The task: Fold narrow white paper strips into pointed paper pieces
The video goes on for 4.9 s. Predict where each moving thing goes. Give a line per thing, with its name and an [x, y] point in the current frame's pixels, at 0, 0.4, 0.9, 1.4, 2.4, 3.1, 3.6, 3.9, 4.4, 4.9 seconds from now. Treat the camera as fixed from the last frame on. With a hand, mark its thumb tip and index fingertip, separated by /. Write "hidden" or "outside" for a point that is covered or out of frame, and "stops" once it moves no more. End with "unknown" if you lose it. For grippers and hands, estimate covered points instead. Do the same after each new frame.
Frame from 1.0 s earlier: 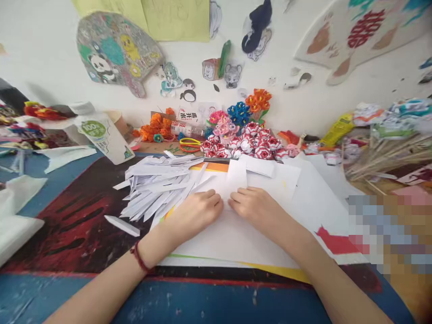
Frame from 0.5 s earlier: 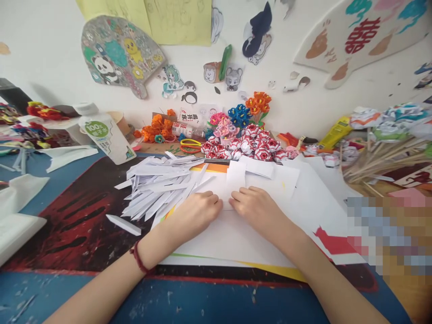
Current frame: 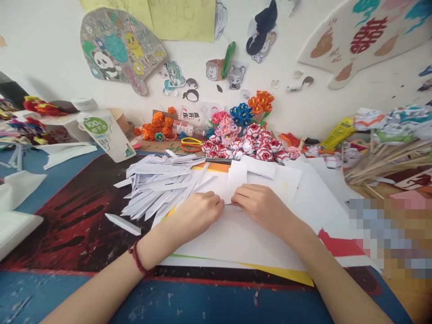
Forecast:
right hand: [238, 200]/[239, 207] [238, 198]/[242, 209] [240, 201]/[242, 212] [249, 195]/[242, 203] [242, 197]/[237, 205] [242, 200]/[241, 207] [244, 202]/[244, 213] [237, 199]/[238, 207] [239, 200]/[239, 208] [232, 204]/[237, 210]

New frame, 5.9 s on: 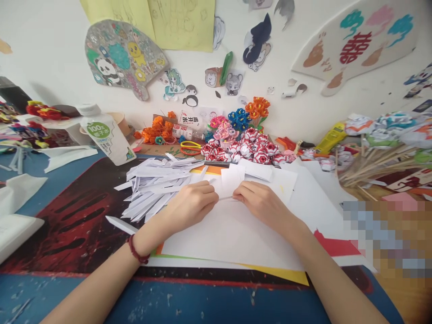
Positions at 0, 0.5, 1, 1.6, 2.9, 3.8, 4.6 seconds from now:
narrow folded white paper piece: [226, 198] [228, 197] [230, 190] [174, 170] [186, 178] stops
white rectangular paper strip: [232, 182] [232, 182] [232, 182] [232, 182] [226, 188] [231, 195] [222, 191]
left hand: [216, 200]/[213, 208] [219, 200]/[210, 206] [218, 197]/[210, 202] [191, 177]/[188, 192] [212, 198]/[211, 202] [223, 190]/[219, 184] [227, 194]/[227, 193]
right hand: [238, 195]/[238, 201] [246, 190]/[241, 197] [246, 185]/[243, 188] [238, 191]/[241, 185] [240, 194]/[238, 190] [235, 187]/[235, 203] [230, 191]/[232, 206]

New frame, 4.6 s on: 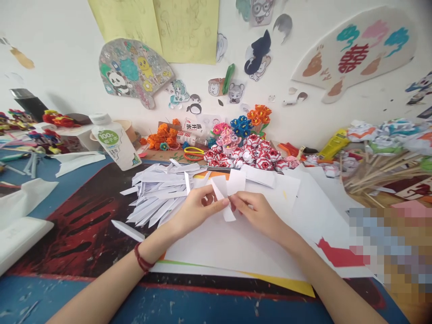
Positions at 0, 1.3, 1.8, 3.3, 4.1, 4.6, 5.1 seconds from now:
white rectangular paper strip: [224, 197] [229, 207] [229, 210] [230, 221] [228, 225] [234, 232] [236, 231]
left hand: [229, 200]/[230, 199] [232, 200]/[234, 204] [232, 203]/[233, 212] [228, 197]/[225, 204] [226, 197]/[226, 204] [228, 198]/[226, 213] [232, 200]/[226, 215]
right hand: [233, 196]/[235, 212] [233, 197]/[231, 195] [236, 192]/[237, 202] [232, 196]/[235, 210] [229, 201]/[233, 213] [230, 201]/[235, 211] [233, 199]/[237, 210]

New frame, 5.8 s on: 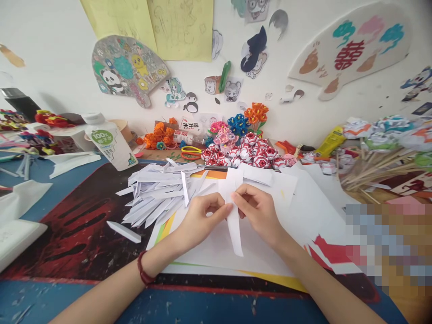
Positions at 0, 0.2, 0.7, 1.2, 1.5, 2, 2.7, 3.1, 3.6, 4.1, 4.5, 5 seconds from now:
white rectangular paper strip: [234, 225] [235, 223] [239, 213] [244, 203] [242, 200] [237, 192] [224, 200] [224, 208] [223, 213] stops
left hand: [232, 205]/[223, 218] [234, 206]/[224, 221] [237, 217]/[229, 228] [239, 219]/[234, 230] [236, 213]/[230, 227] [234, 207]/[228, 222] [213, 191]/[212, 196] [213, 192]/[212, 198] [212, 201]/[216, 198] [218, 190]/[215, 195] [221, 194]/[221, 201] [220, 194]/[220, 200]
right hand: [233, 194]/[236, 205] [234, 194]/[236, 205] [244, 185]/[245, 197] [253, 178]/[254, 191] [250, 177]/[244, 186] [239, 189]/[225, 183] [227, 197]/[237, 211] [222, 203]/[226, 213] [221, 207]/[235, 220] [222, 207]/[231, 221] [222, 206]/[235, 219] [222, 205]/[230, 216]

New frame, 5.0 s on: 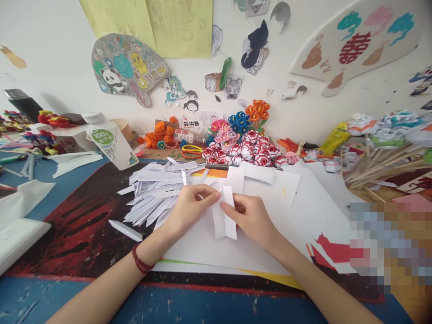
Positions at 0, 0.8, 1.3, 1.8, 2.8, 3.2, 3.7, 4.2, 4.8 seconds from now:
white rectangular paper strip: [224, 212] [228, 222] [228, 224] [233, 222] [238, 219] [229, 179] [240, 184] [244, 189] [234, 181]
left hand: [221, 193]/[221, 199] [221, 195]/[221, 201] [221, 194]/[220, 202] [223, 198]/[222, 206] [224, 196]/[222, 204] [213, 183]/[209, 187] [224, 198]/[220, 208] [229, 207]/[229, 220] [219, 200]/[218, 213]
right hand: [223, 204]/[231, 215] [223, 206]/[233, 221] [222, 207]/[235, 218] [226, 202]/[241, 214] [226, 201]/[231, 211] [226, 202]/[220, 194] [227, 198]/[225, 204] [227, 208]/[226, 210] [237, 200]/[237, 207]

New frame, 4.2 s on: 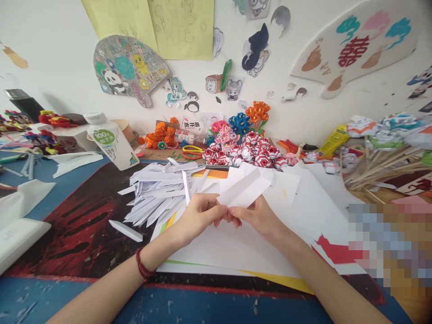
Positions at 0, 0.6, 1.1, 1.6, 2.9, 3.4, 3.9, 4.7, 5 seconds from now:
white rectangular paper strip: [244, 190] [234, 182] stops
left hand: [230, 207]/[230, 221] [220, 201]/[218, 213] [229, 201]/[224, 214] [217, 204]/[223, 203] [218, 196]/[220, 188] [218, 197]/[220, 201] stops
right hand: [227, 209]/[227, 211] [238, 201]/[238, 208] [232, 192]/[231, 203] [232, 192]/[235, 205] [227, 201]/[228, 212] [225, 203]/[226, 212] stops

